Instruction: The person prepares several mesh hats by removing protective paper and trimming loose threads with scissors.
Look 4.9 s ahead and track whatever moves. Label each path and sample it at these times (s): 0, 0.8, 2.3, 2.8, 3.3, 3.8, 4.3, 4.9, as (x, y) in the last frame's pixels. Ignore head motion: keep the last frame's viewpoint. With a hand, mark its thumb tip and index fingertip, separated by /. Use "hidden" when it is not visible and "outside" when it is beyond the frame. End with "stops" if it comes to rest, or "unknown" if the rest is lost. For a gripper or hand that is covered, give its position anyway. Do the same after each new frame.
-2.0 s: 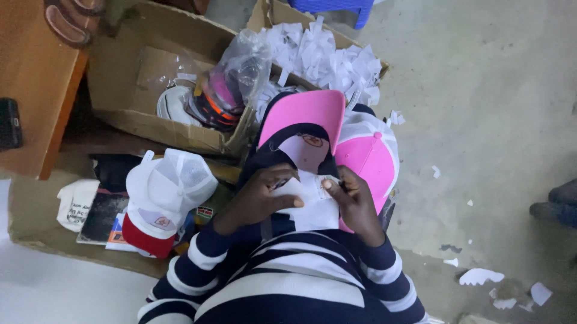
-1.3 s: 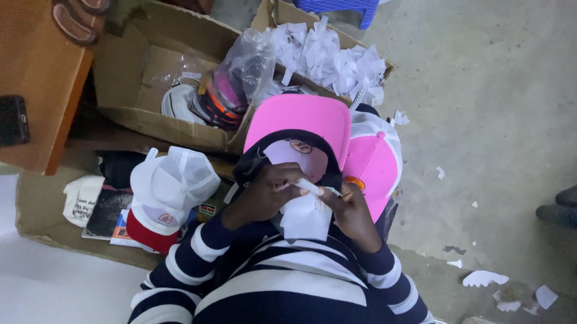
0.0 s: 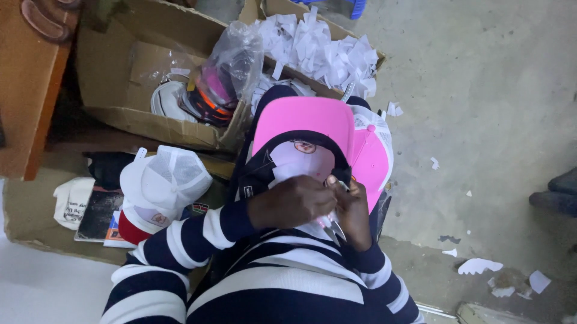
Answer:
pink cap with black mesh: (299, 151) (333, 136) (330, 146) (355, 142) (383, 152) (402, 164) (395, 157) (406, 163)
small pink thread snips: (330, 227) (303, 245) (308, 219) (321, 218) (261, 189) (320, 222) (312, 217) (311, 228)
white backing paper: (314, 229) hidden (291, 230) stops
left hand: (331, 202)/(327, 204) (308, 250)/(302, 243) (311, 194)/(318, 193) (317, 198)/(324, 195) (290, 181)/(291, 180) (320, 204)/(328, 196) (323, 207)/(325, 195) (318, 209)/(323, 193)
right hand: (332, 180)/(329, 185) (358, 165)/(351, 171) (328, 173)/(306, 195) (329, 175)/(307, 199) (351, 174)/(343, 167) (350, 191)/(339, 187) (340, 186)/(320, 202) (350, 193)/(339, 196)

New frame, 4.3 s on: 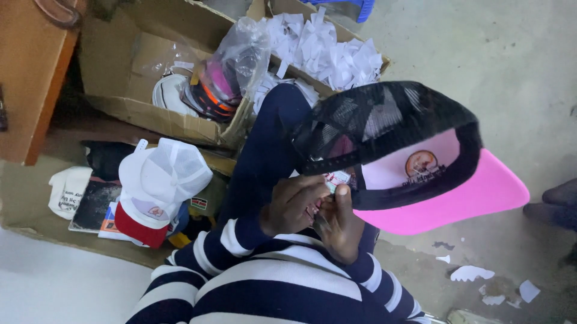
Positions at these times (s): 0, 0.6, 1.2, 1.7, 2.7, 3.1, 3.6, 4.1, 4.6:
pink cap with black mesh: (401, 155) (413, 161) (400, 157) (415, 173) (399, 160) (394, 153) (377, 153) (409, 166) (324, 107)
small pink thread snips: (316, 212) (315, 223) (318, 203) (299, 210) (288, 207) (307, 226) (319, 215) (266, 151) (200, 149)
left hand: (327, 203)/(329, 191) (322, 204)/(327, 189) (313, 191)/(324, 190) (307, 189)/(311, 177) (292, 196)/(311, 184) (313, 195)/(317, 186) (312, 197)/(315, 195) (286, 152)/(292, 154) (230, 148)/(234, 124)
right hand: (343, 182)/(323, 199) (354, 190)/(343, 193) (348, 191)/(329, 187) (347, 186)/(330, 183) (345, 199)/(343, 183) (347, 206)/(348, 190) (325, 205)/(322, 191) (329, 201)/(324, 189) (308, 167)/(307, 160)

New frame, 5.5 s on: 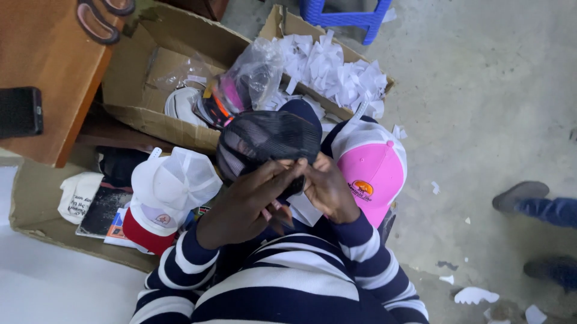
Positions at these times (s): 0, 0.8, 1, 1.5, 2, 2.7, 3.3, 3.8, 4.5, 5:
pink cap with black mesh: (269, 146) (296, 130) (304, 133) (309, 133) (314, 136) (302, 141) (243, 142) hidden hidden (207, 231)
small pink thread snips: (275, 217) (285, 176) (286, 169) (291, 168) (300, 177) (290, 181) (197, 181) (216, 200) (307, 196) (310, 224)
left hand: (286, 209)/(304, 166) (302, 182)/(293, 175) (307, 180)/(294, 172) (306, 175)/(296, 172) (310, 176)/(305, 174) (302, 181)/(302, 177) (209, 182)/(211, 174) (208, 203)/(215, 202) (334, 202)/(339, 182) (312, 208)/(321, 201)
right hand: (294, 156)/(289, 151) (325, 170)/(309, 153) (324, 179)/(313, 155) (317, 171)/(315, 170) (320, 168)/(318, 172) (307, 172)/(313, 168) (358, 175)/(345, 169) (330, 239)/(334, 204) (364, 221)/(358, 207) (406, 245)/(397, 224)

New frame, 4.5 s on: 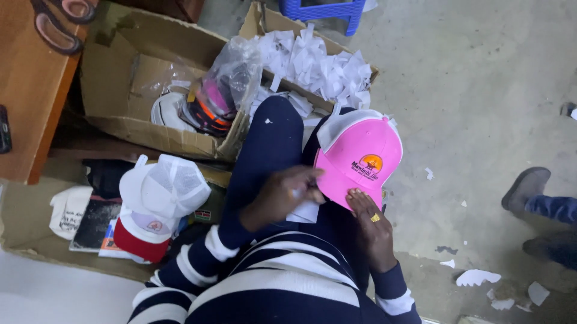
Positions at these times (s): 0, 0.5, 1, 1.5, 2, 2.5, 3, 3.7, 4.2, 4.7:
pink cap with white mesh: (359, 157) (343, 163) (362, 173) (324, 163) (327, 160) (323, 162) stops
small pink thread snips: (296, 192) (300, 219) (279, 242) (307, 195) (323, 197) (323, 195) (323, 198) stops
left hand: (323, 195)/(326, 174) (300, 203)/(308, 195) (292, 240)/(302, 224) (310, 206)/(315, 179) (320, 210)/(326, 188) (310, 207)/(321, 194) (317, 207)/(320, 190) (321, 212)/(322, 189) (320, 214)/(323, 194) (320, 212)/(318, 193)
right hand: (354, 211)/(347, 198) (394, 230)/(385, 210) (397, 172)/(397, 145) (317, 203)/(315, 186) (355, 197)/(328, 192) (356, 191)/(325, 193) (349, 203)/(324, 191) stops

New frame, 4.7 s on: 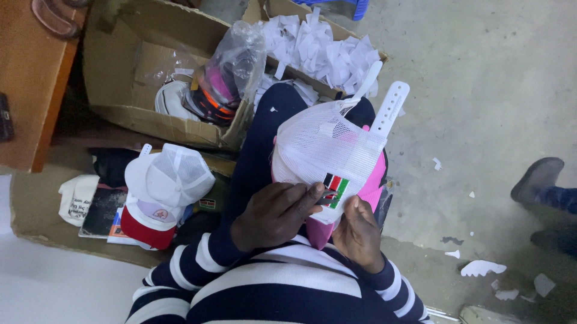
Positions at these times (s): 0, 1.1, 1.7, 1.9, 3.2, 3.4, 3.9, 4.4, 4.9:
pink cap with white mesh: (328, 157) (328, 160) (329, 159) (328, 160) (292, 154) (284, 149) (282, 142) (292, 143) (293, 145)
small pink thread snips: (325, 196) (326, 199) (325, 197) (318, 192) (266, 174) (280, 181) (266, 173) (281, 189) (283, 177)
white backing paper: hidden hidden hidden hidden (290, 187) (298, 177) (299, 172) (307, 170) (303, 170)
left hand: (323, 207)/(322, 188) (322, 205)/(321, 191) (323, 205)/(321, 189) (314, 207)/(312, 183) (284, 175)/(281, 167) (293, 190)/(290, 186) (283, 168)/(276, 170) (290, 178)/(286, 177) (293, 179)/(276, 186)
right hand: (355, 197)/(326, 188) (352, 203)/(324, 187) (353, 200)/(327, 187) (355, 200)/(332, 185) (298, 209)/(293, 205) (323, 197)/(320, 195) (292, 182)/(291, 175) (298, 172)/(296, 176) (298, 177)/(294, 181)

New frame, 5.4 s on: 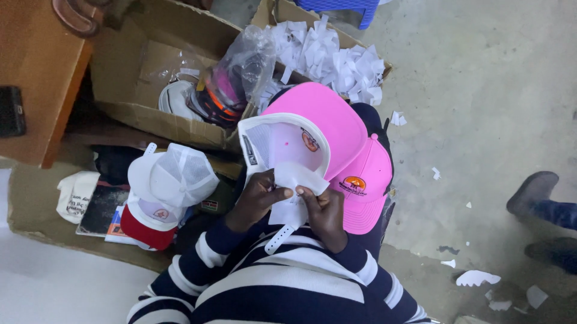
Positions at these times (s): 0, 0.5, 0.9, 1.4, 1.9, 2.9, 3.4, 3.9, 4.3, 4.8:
pink cap with white mesh: (302, 144) (290, 145) (318, 149) (303, 154) (310, 145) (334, 122) (324, 136) (330, 140) (342, 144) (341, 139)
small pink thread snips: (270, 188) (288, 200) (303, 209) (299, 199) (298, 200) (283, 192) (282, 190) (274, 216) (282, 213) (290, 187)
white backing paper: (296, 189) (307, 179) (316, 188) (313, 211) (312, 202) (310, 170) (309, 168) (294, 222) (300, 216) (299, 226)
left hand: (296, 188)/(288, 194) (308, 188)/(311, 165) (303, 192)/(315, 188) (319, 195)/(322, 199) (309, 200)/(302, 193) (302, 189)/(299, 185) (317, 185)/(308, 190) (299, 244)/(296, 236) (305, 221)/(285, 219) (313, 192)/(312, 180)
right hand: (299, 190)/(301, 196) (298, 186)/(300, 190) (312, 188)/(318, 194) (308, 201)/(312, 210) (308, 196)/(323, 212) (339, 182)/(337, 164) (313, 181)/(320, 167) (326, 174)/(336, 161) (337, 180)/(337, 171) (325, 201)/(321, 194)

